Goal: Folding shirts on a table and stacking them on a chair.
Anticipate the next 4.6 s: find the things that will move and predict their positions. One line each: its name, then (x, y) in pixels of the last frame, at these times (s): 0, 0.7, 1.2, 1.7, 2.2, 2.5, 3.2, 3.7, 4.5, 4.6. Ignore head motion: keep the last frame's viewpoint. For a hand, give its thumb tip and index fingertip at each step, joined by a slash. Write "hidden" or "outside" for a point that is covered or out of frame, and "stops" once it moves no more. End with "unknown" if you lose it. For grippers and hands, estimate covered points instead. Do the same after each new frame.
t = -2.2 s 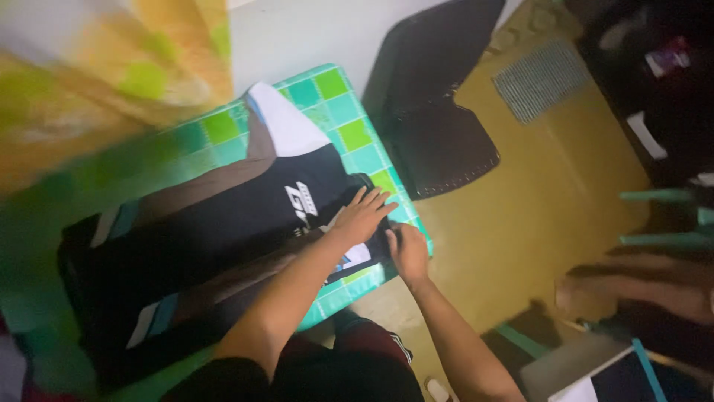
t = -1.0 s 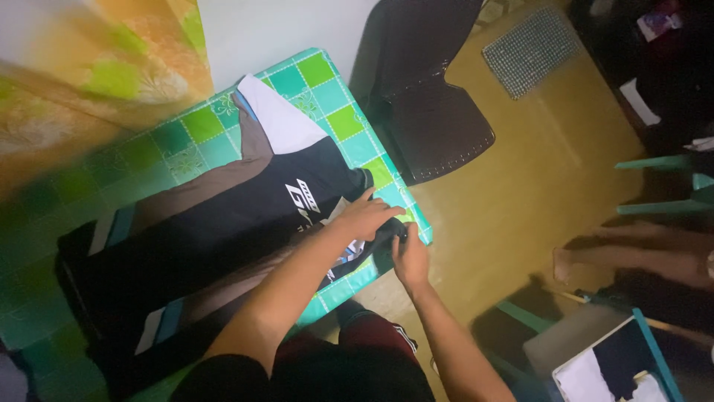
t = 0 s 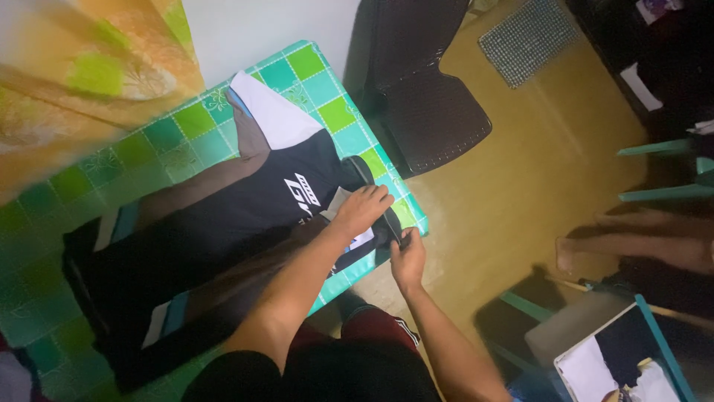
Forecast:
black polo shirt with brown and white panels: (229, 237) (236, 222) (243, 215) (241, 223) (230, 226) (210, 243) (206, 249) (217, 247) (228, 246) (221, 246)
left hand: (378, 206)/(385, 201) (271, 257)/(264, 253) (154, 325)/(164, 329) (143, 343)/(139, 348) (139, 359)/(122, 359) (73, 289)/(68, 278) (63, 262)/(46, 245) (43, 243)/(52, 244) (56, 234)/(42, 239) (61, 236)/(42, 238)
right hand: (393, 242)/(403, 237) (396, 223)/(403, 222) (387, 211)/(385, 206) (372, 220)/(370, 200) (340, 249)/(333, 227) (280, 250)/(274, 225) (142, 346)/(125, 329) (128, 347)/(119, 325) (318, 243)/(319, 222) (324, 225)/(322, 204)

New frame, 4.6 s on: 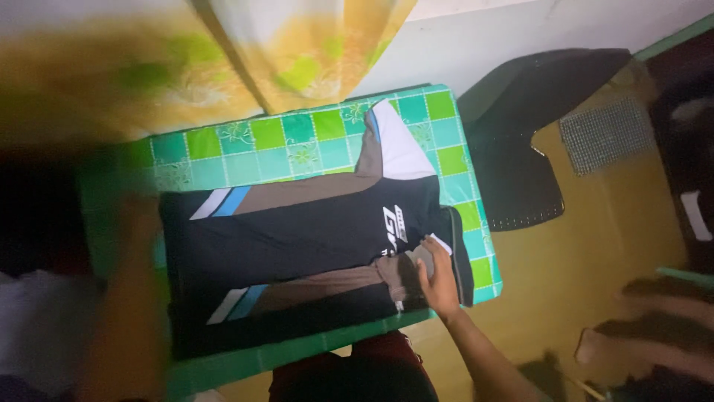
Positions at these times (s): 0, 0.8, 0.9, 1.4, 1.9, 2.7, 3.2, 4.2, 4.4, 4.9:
black polo shirt with brown and white panels: (316, 248) (309, 245) (307, 245) (322, 247) (332, 271) (324, 272) (329, 267) (322, 274) (327, 273) (336, 269)
left hand: (176, 192)/(159, 188) (154, 196)/(151, 198) (154, 198)/(150, 199) (150, 236)/(152, 238) (203, 316)/(203, 307) (414, 255)/(402, 235) (413, 264)/(406, 238) (393, 251)/(379, 228) (389, 253)/(375, 234) (331, 292)/(305, 265)
right hand: (421, 261)/(425, 242) (396, 140)/(405, 133) (398, 136)/(406, 133) (472, 175)/(468, 175) (460, 254)/(465, 247) (433, 271)/(438, 250) (438, 269)/(437, 261) (437, 251)/(443, 228) (432, 262)/(437, 238) (411, 279)/(413, 244)

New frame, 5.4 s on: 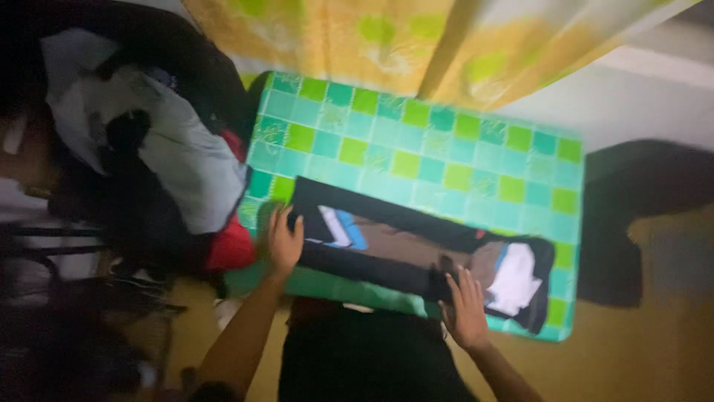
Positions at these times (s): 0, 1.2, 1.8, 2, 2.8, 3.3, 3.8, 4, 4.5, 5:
black polo shirt with brown and white panels: (415, 251) (415, 265) (454, 268) (450, 269) (432, 256) (394, 232) (405, 231) (428, 230) (445, 241) (434, 229)
left hand: (301, 218)/(290, 206) (318, 192)/(311, 182) (450, 238)/(448, 223) (449, 231)/(442, 213) (359, 210)/(354, 206) (319, 198)/(315, 193) (340, 189)/(335, 178) (385, 189)/(380, 174) (496, 217)/(491, 192) (410, 218)/(398, 210)
right hand: (441, 303)/(450, 274) (300, 253)/(299, 237) (423, 291)/(430, 284) (434, 310)/(461, 305) (379, 319)/(388, 291) (306, 283)/(298, 254) (327, 264)/(342, 261) (376, 258)/(387, 261) (476, 271)/(496, 266) (476, 268)/(497, 254)

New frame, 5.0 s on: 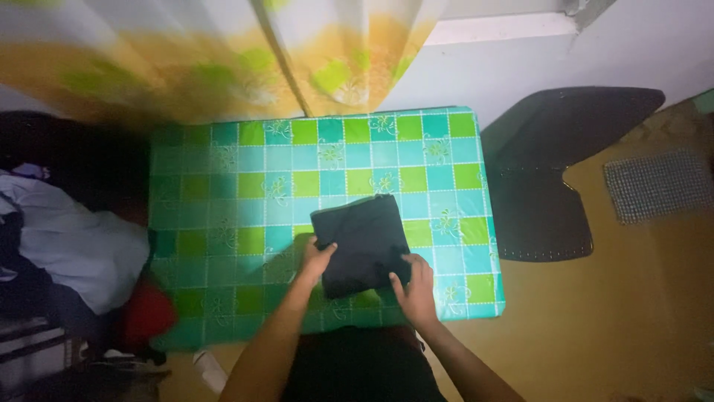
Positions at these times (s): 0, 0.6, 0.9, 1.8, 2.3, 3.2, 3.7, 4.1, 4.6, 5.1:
black polo shirt with brown and white panels: (361, 246) (365, 228) (393, 257) (564, 308) (603, 282) (585, 194) (548, 192) stops
left hand: (335, 243)/(326, 237) (395, 275)/(389, 250) (399, 326)/(399, 289) (537, 305)/(494, 292) (595, 279)/(565, 261) (587, 189)/(562, 188) (552, 260)/(524, 249) (580, 235)/(565, 215) (533, 239)/(521, 227) (408, 286)/(396, 279)
right hand: (392, 275)/(406, 255) (396, 236)/(380, 238) (386, 245)/(396, 219) (651, 293)/(589, 293) (638, 291)/(627, 277) (610, 201)/(601, 198) (576, 254)/(581, 248) (578, 228)/(579, 216) (539, 226)/(538, 215) (444, 243)/(435, 233)

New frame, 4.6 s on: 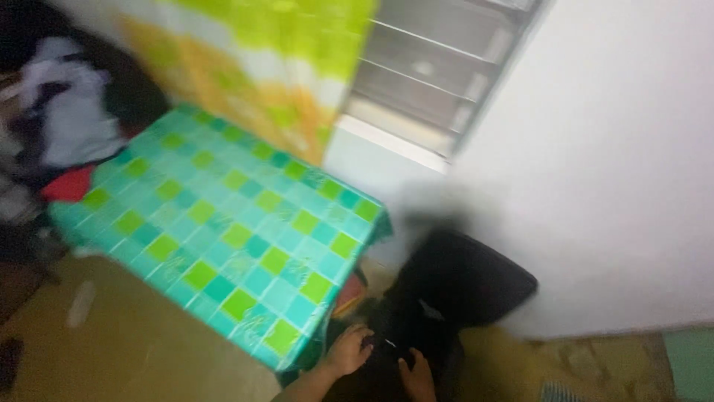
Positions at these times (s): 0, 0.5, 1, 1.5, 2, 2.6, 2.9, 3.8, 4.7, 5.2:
light grey shirt with dark and blue trim: (73, 112) (73, 112) (73, 112) (73, 112) (44, 44) (66, 151) (136, 163) (123, 131) (128, 131) (121, 130)
left hand: (369, 347)/(371, 332) (243, 305)/(242, 294) (118, 263)/(99, 255) (65, 162)/(41, 148) (92, 159)/(97, 159) (102, 120)/(121, 132) (151, 132)/(159, 132) (130, 158)/(139, 157) (143, 192)/(159, 200) (141, 194)/(146, 200)
right hand: (400, 356)/(412, 350) (306, 302)/(307, 289) (154, 241)/(150, 226) (80, 128)/(82, 111) (114, 116)/(117, 126) (159, 192)/(168, 192) (251, 244)/(252, 255) (162, 196)/(166, 199) (143, 193)/(149, 191) (129, 195)/(136, 193)

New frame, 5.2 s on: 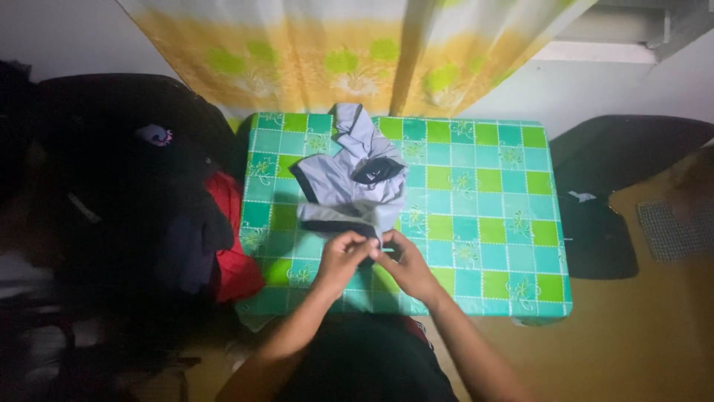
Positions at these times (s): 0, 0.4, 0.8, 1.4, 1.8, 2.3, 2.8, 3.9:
light grey shirt with dark and blue trim: (357, 192) (368, 206) (399, 232) (406, 251) (422, 251) (408, 252) (380, 258) (359, 241)
left hand: (371, 246)/(368, 249) (262, 217)/(285, 210) (488, 315)/(505, 304) (400, 273)/(408, 273) (432, 346)/(435, 334) (472, 288)/(474, 248) (472, 307)/(478, 295) (272, 213)/(277, 195)
right hand: (377, 253)/(377, 247) (508, 212)/(499, 211) (412, 251)/(405, 244) (403, 245)/(401, 236) (413, 221)/(417, 213) (433, 270)/(433, 217) (456, 255)/(461, 237) (422, 254)/(408, 243)

